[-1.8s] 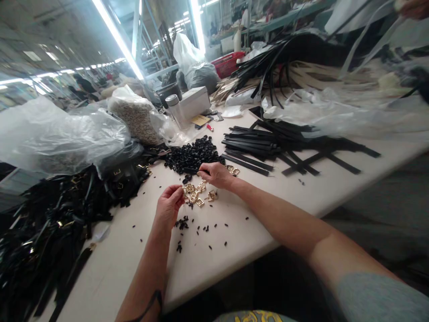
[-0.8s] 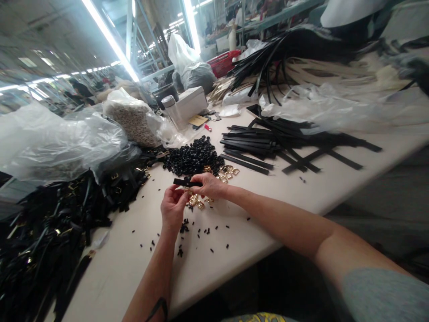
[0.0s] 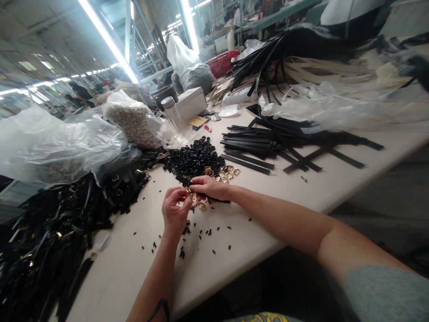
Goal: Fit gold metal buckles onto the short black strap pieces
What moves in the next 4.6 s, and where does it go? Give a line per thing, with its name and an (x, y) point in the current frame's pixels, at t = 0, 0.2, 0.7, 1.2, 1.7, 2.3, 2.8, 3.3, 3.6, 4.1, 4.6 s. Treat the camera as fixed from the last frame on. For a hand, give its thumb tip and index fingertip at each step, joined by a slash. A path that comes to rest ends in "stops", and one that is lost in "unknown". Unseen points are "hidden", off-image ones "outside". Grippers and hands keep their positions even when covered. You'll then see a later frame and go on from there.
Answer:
gold metal buckle: (188, 191) (184, 190) (176, 191) (175, 188) (175, 189) (177, 192) (178, 191) (179, 192) (177, 191) (169, 192) (174, 192)
left hand: (191, 194)/(189, 194) (186, 194)/(184, 192) (176, 191)/(174, 189) (175, 191)/(172, 188) (175, 191)/(172, 187) (177, 191)/(179, 190) (173, 187)/(175, 187) (176, 188)/(175, 189) (176, 190)/(172, 188) (164, 188)/(164, 189) (171, 188)/(170, 189)
right hand: (187, 189)/(190, 192) (190, 180)/(189, 186) (191, 203)/(191, 209) (191, 200)/(190, 205) (189, 200)/(186, 204) (190, 193)/(189, 198) stops

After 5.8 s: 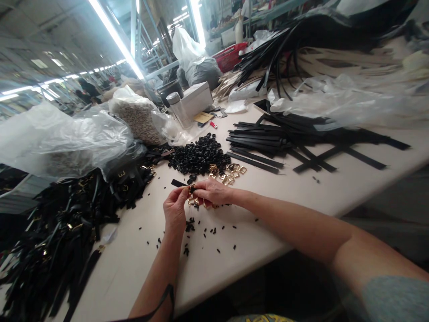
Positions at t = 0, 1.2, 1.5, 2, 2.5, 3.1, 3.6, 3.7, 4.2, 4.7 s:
short black strap: (196, 191) (195, 185) (195, 187) (194, 189) (197, 189) (195, 188) (197, 187) (197, 188) (208, 195) (192, 179)
gold metal buckle: (189, 190) (191, 185) (191, 187) (192, 188) (192, 188) (194, 188) (197, 186) (198, 186) (194, 186) (191, 186)
left hand: (188, 189)/(187, 189) (188, 190)/(188, 186) (188, 190)/(187, 188) (190, 192)/(186, 191) (191, 191)/(187, 190) (193, 190)/(187, 189) (190, 191)/(191, 185) (193, 193)/(195, 184) (209, 201)/(207, 201) (193, 191)/(191, 189)
right hand: (195, 196)/(194, 200) (194, 185)/(201, 190) (193, 188)/(201, 193) (195, 194)/(197, 197) (196, 193)/(196, 193) (195, 190)/(199, 191) (197, 191)/(204, 189) (197, 194)/(205, 192) (198, 183)/(207, 186) (193, 193)/(193, 188)

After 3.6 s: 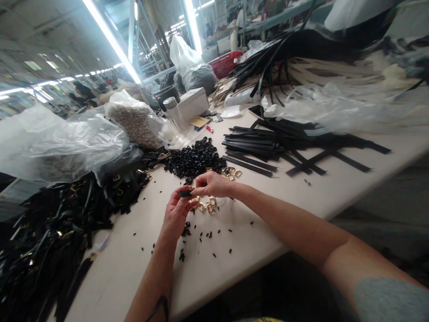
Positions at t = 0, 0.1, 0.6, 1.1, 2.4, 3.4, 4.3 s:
short black strap: (192, 191) (193, 191) (203, 199) (188, 182) (185, 172) (187, 169) (185, 172)
small black keeper loop: hidden hidden hidden hidden (179, 197) (185, 189) (186, 188)
left hand: (186, 195)/(187, 189) (189, 196)/(191, 188) (204, 204)/(203, 205) (189, 195)/(186, 193) (180, 199)/(179, 202) (186, 191)/(183, 194) (187, 190)/(186, 187)
right hand: (192, 195)/(200, 193) (193, 198)/(201, 196) (194, 187)/(202, 189) (188, 197)/(189, 192) (194, 183)/(197, 188) (191, 184)/(195, 188) (190, 188)/(192, 191)

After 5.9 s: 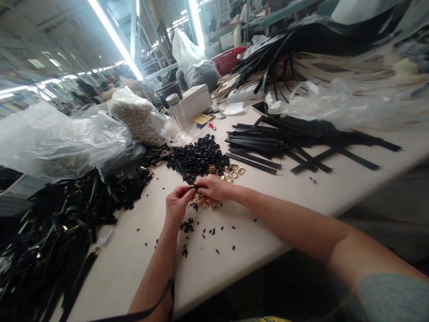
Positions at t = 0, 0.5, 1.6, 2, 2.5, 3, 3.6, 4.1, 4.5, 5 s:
short black strap: (186, 177) (185, 174) (176, 184) (175, 183) (181, 185) hidden hidden hidden hidden hidden
short black strap: hidden hidden hidden hidden hidden hidden hidden hidden (246, 155) (223, 167)
left hand: (195, 190)/(193, 187) (195, 189)/(190, 187) (192, 191)/(189, 185) (185, 186)/(188, 183) (189, 186)/(192, 183) (87, 207)/(95, 207) (182, 197)/(183, 196) (179, 191)/(177, 186) (181, 191)/(180, 188) (182, 188)/(188, 189)
right hand: (197, 192)/(198, 196) (193, 187)/(193, 189) (195, 190)/(199, 197) (192, 191)/(195, 193) (196, 185)/(200, 186) (211, 161)/(212, 165) (214, 156)/(215, 159) (237, 151)/(240, 151) (242, 154)/(240, 154) (207, 166)/(206, 170)

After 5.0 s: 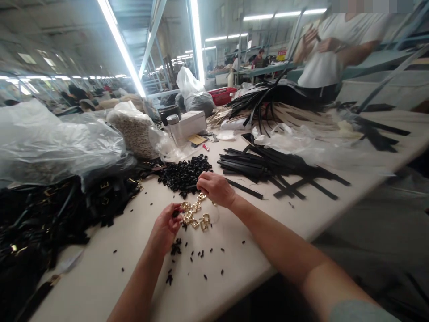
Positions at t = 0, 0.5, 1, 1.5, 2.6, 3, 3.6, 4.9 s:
short black strap: (216, 187) (200, 196) (199, 201) (196, 204) (195, 203) (193, 207) (194, 210) (207, 204)
left hand: (176, 205)/(180, 205) (179, 206)/(178, 211) (181, 207)/(181, 212) (184, 210)/(182, 203) (180, 204)/(177, 210) (184, 206)/(181, 211) (165, 199)/(177, 197) (188, 211)/(185, 213)
right hand: (201, 185)/(200, 188) (189, 202)/(187, 196) (187, 207)/(185, 203) (189, 205)/(191, 205) (187, 206)/(188, 203) (185, 211)/(186, 208) (184, 212)/(185, 209) (185, 217)/(191, 210)

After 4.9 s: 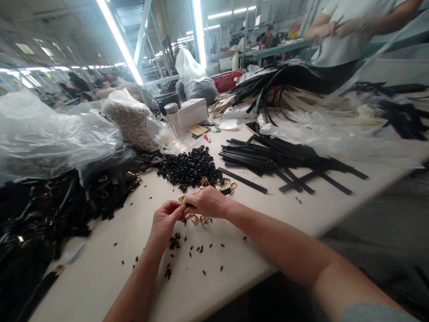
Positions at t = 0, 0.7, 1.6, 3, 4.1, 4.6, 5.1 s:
short black strap: (206, 199) (217, 182) (212, 185) (220, 183) (198, 192) (194, 195) (192, 199)
left hand: (186, 206)/(183, 208) (173, 197)/(170, 195) (184, 184)/(183, 183) (186, 200)/(185, 199) (174, 200)/(172, 198) (185, 205)/(182, 202) (184, 202)/(179, 196)
right hand: (183, 212)/(190, 205) (199, 179)/(203, 179) (194, 185)/(199, 185) (199, 183)/(203, 184) (190, 193)/(192, 197) (185, 205)/(189, 203) (188, 204)/(188, 203)

